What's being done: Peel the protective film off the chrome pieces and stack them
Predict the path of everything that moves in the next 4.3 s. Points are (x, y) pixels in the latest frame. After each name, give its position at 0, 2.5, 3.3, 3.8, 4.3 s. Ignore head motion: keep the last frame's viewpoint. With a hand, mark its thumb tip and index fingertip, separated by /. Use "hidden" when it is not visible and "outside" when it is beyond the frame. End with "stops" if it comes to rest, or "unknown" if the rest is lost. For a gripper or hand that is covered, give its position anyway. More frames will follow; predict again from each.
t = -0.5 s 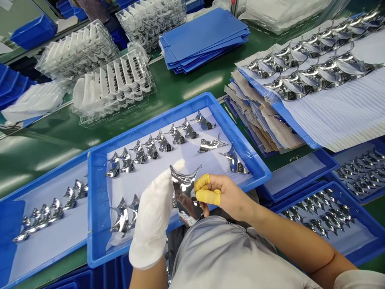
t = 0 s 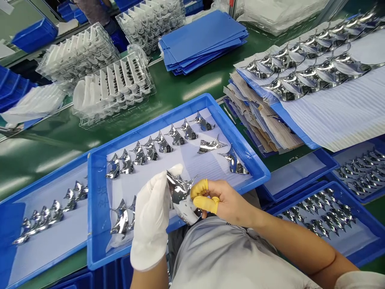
curved chrome piece: (182, 195) (181, 197) (181, 194) (178, 192) (189, 212)
left hand: (168, 175)/(177, 169) (167, 175)/(175, 164) (173, 195)/(162, 182) (167, 185)/(161, 178) unknown
right hand: (192, 202)/(194, 203) (186, 202)/(194, 204) (187, 199)/(188, 201) (190, 197)/(190, 198) (200, 210)/(200, 213)

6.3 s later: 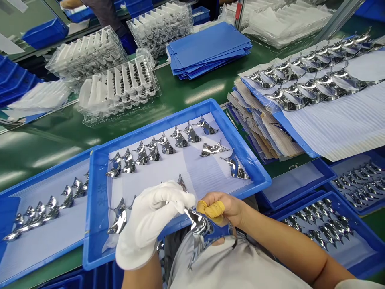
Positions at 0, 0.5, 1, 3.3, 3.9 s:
curved chrome piece: (203, 229) (206, 223) (186, 184) (183, 200) (181, 193)
left hand: (177, 200)/(187, 205) (180, 187)/(191, 193) (174, 188)/(169, 172) (173, 176)/(184, 168) (173, 187)/(173, 173)
right hand: (209, 212)/(210, 221) (213, 208)/(212, 219) (202, 188)/(199, 193) (190, 207)/(195, 210) (190, 213)/(192, 213)

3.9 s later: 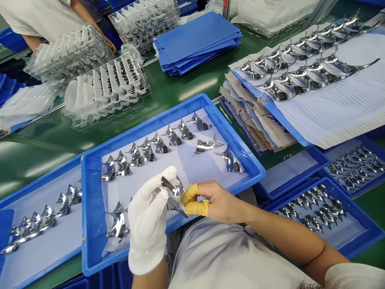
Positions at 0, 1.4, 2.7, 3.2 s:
curved chrome piece: (174, 193) (201, 184) stops
curved chrome piece: (208, 145) (208, 145) (182, 194) (187, 197)
left hand: (165, 187)/(164, 173) (200, 151)/(203, 146) (179, 190)/(173, 165) (172, 180)/(176, 167)
right hand: (182, 213)/(186, 212) (214, 162)/(210, 164) (195, 200)/(196, 200) (196, 198)/(197, 200)

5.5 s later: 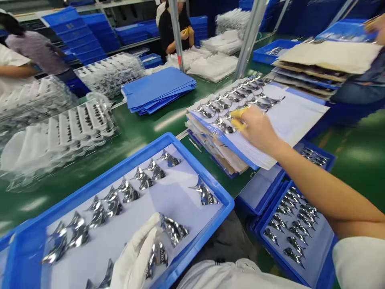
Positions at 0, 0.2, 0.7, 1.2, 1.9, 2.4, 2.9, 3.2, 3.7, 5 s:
curved chrome piece: (205, 193) (205, 196) (170, 233) (150, 249) (157, 251) (158, 260) (160, 268) (156, 266) (153, 259) (155, 261)
left hand: (153, 231)/(153, 221) (156, 231)/(156, 219) (157, 248)/(154, 219) (141, 251)/(141, 232) (158, 258)/(139, 219) (137, 243)/(141, 225) unknown
right hand: (231, 120)/(229, 116) (196, 186)/(196, 186) (167, 243)/(154, 248) (161, 275)/(151, 276) (155, 265)/(163, 263) (154, 263)/(163, 262) (155, 252)/(159, 261) (153, 253)/(162, 256) (148, 267)/(160, 265) (155, 276)/(159, 275)

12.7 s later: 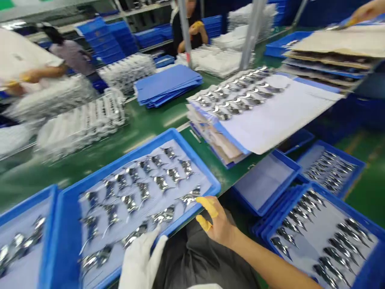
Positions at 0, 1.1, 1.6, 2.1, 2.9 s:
blue plastic tray with white liner: (134, 207) (147, 194) stops
right hand: (202, 216)/(201, 202) (178, 222)/(184, 217) (144, 179)/(142, 174) (148, 237)/(143, 237) (153, 231)/(148, 230)

